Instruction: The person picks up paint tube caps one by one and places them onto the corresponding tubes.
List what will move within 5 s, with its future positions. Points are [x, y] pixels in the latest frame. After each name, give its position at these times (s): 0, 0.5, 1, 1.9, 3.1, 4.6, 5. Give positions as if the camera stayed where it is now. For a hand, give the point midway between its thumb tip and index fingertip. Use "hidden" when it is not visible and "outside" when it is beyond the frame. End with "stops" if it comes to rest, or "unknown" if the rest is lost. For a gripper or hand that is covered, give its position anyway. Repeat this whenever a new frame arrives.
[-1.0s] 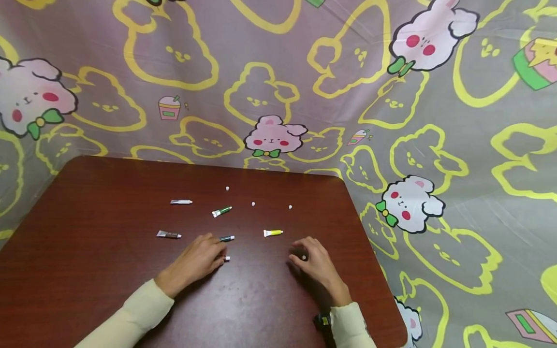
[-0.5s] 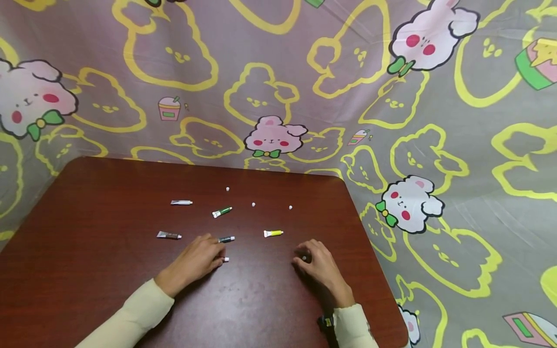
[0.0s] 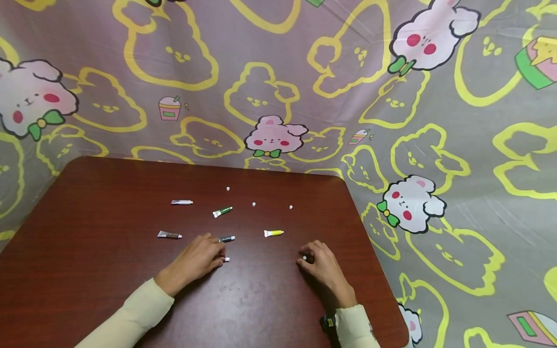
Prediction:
dark brown paint tube: [170, 235] [170, 235] [170, 235] [170, 235] [172, 234] [200, 234] [207, 235]
small white cap: [305, 257] [304, 258] [303, 257] [302, 257] [297, 252] [280, 247] [277, 246]
left hand: [222, 260] [223, 259] [217, 253] [187, 237] [170, 237] [201, 235] [207, 236]
right hand: [300, 258] [301, 259] [300, 258] [301, 260] [296, 255] [278, 250] [275, 247]

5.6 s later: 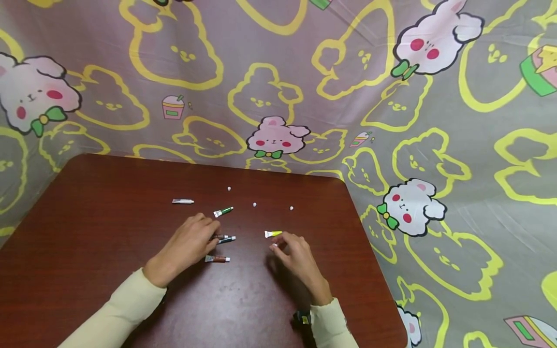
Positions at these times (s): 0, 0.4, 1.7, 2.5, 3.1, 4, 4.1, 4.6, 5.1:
dark brown paint tube: [220, 237] [222, 238] [231, 241] [235, 245] [239, 249] [240, 250] stops
small white cap: [274, 246] [271, 246] [262, 247] [254, 248] stops
left hand: [216, 238] [218, 239] [227, 243] [232, 246] [235, 250] [238, 251] stops
right hand: [272, 246] [268, 248] [259, 250] [252, 251] [247, 253] [248, 253] [249, 253] [251, 250] [250, 257]

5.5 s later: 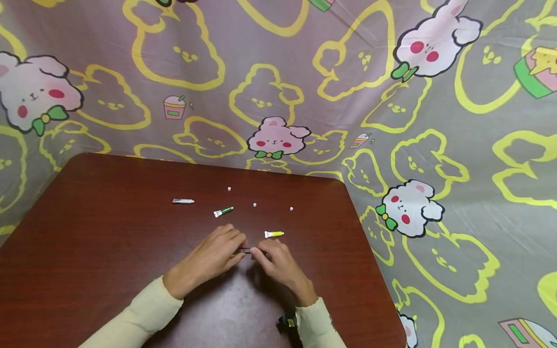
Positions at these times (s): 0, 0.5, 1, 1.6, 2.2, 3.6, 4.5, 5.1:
dark brown paint tube: [244, 250] [245, 248] [246, 247] [247, 247] [248, 247] [251, 257] [252, 263] [254, 267]
small white cap: [253, 250] [254, 248] [254, 246] [256, 246] [257, 246] [257, 257] [257, 263] [258, 267]
left hand: [243, 252] [243, 250] [244, 250] [247, 249] [248, 250] [248, 259] [248, 263] [249, 267]
right hand: [253, 256] [251, 250] [253, 250] [256, 249] [259, 246] [279, 223] [284, 216] [287, 213]

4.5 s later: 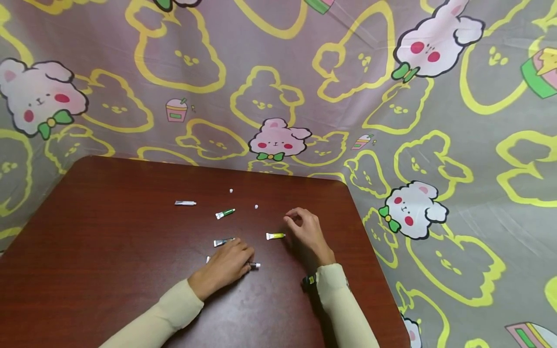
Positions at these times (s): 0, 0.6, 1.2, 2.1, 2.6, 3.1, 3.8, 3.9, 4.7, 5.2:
left hand: [248, 265] [250, 268] [254, 268] [267, 251] [270, 243] [273, 241] [275, 238] stops
right hand: [285, 218] [288, 215] [291, 212] stops

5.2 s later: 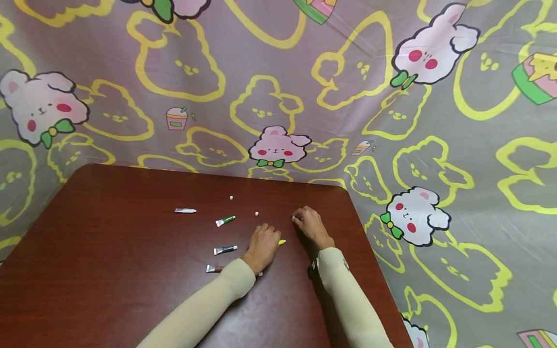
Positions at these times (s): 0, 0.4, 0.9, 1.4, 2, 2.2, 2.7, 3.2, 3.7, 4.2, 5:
yellow paint tube: [281, 242] [280, 241] [278, 240] [276, 238] [273, 238] [272, 237] [269, 236] [268, 237] [270, 238] [273, 240] [275, 244]
small white cap: [293, 217] [293, 217] [292, 216] [289, 217] [287, 220] [286, 221] [285, 224] [286, 227] [284, 236] [282, 240] [281, 244]
left hand: [276, 243] [274, 241] [273, 240] [271, 238] [267, 238] [266, 237] [263, 236] [261, 237] [264, 238] [268, 241] [270, 245]
right hand: [293, 219] [293, 218] [290, 216] [288, 217] [287, 222] [286, 223] [284, 224] [286, 229] [283, 238] [282, 243] [281, 246]

